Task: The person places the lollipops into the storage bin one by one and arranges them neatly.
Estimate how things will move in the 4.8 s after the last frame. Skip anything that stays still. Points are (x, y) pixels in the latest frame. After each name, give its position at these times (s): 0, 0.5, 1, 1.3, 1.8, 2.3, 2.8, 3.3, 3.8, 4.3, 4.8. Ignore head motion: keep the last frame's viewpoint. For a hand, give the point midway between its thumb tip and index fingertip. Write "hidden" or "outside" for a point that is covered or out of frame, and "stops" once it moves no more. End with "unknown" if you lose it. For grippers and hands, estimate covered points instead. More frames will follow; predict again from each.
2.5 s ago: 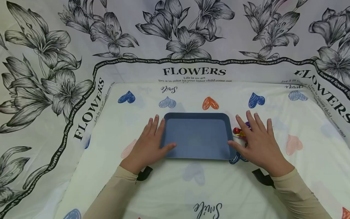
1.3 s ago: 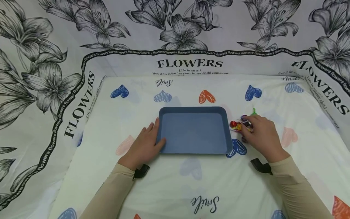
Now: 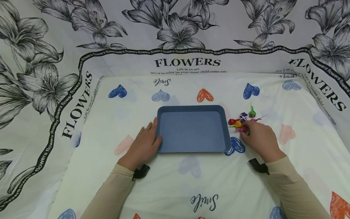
pink lollipop: (244, 128) (247, 125) (246, 121) (240, 118) (223, 113) (209, 114) (198, 113) (192, 111) (187, 113) (181, 114) (174, 116)
right hand: (240, 132) (242, 125) (241, 119) (237, 116) (220, 112) (206, 112) (196, 112) (189, 110) (184, 112) (177, 113) (170, 114)

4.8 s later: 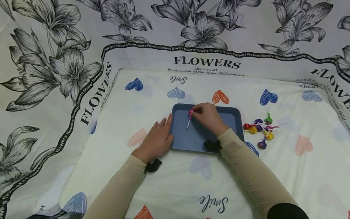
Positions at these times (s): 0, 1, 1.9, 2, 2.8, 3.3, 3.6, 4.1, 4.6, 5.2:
pink lollipop: (190, 114) (179, 114) stops
right hand: (187, 112) (175, 111) (174, 110) (174, 110) (180, 114) (185, 115) (190, 115) (197, 115) (208, 115) (223, 108)

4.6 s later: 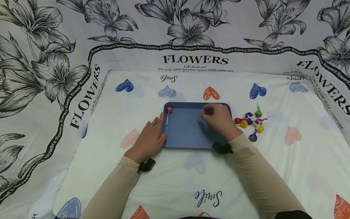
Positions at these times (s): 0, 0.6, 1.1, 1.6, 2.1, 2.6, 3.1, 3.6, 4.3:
red lollipop: (238, 121) (238, 121) (238, 121) (238, 121) (238, 119) (238, 117) (238, 114) (236, 112) (225, 113)
right hand: (198, 112) (212, 104) (227, 100) (230, 107) (231, 113) (232, 117) (233, 114) (232, 112) (220, 108)

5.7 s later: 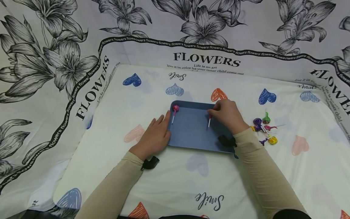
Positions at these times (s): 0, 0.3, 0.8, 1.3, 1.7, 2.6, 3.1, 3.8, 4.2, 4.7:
red lollipop: (211, 116) (206, 116) (200, 114) (192, 114) (189, 112) (182, 108) stops
right hand: (208, 113) (203, 112) (197, 113) (188, 113) (184, 112) (179, 112) (179, 110) (186, 110) (192, 110) (204, 109)

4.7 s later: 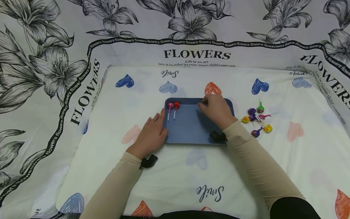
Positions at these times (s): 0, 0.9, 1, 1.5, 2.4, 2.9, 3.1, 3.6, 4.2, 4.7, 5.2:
purple lollipop: (252, 111) (252, 111) (252, 111) hidden hidden (252, 110) (252, 110) (252, 109) (250, 104) (245, 102) (238, 101)
right hand: (197, 104) (216, 100) (219, 99) (227, 100) (244, 103) (248, 110) (249, 112) (248, 112) (245, 105) (240, 103) (233, 100)

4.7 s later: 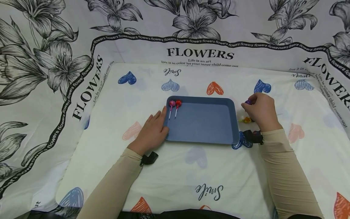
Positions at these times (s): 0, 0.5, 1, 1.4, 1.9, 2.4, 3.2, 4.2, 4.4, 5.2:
purple lollipop: (248, 103) (240, 101) (231, 101) (224, 101) (215, 101) (211, 102) (203, 107) (189, 103) (188, 103) (182, 104)
right hand: (242, 103) (236, 100) (227, 101) (219, 100) (210, 101) (206, 102) (199, 106) (188, 105) (186, 105) (182, 106)

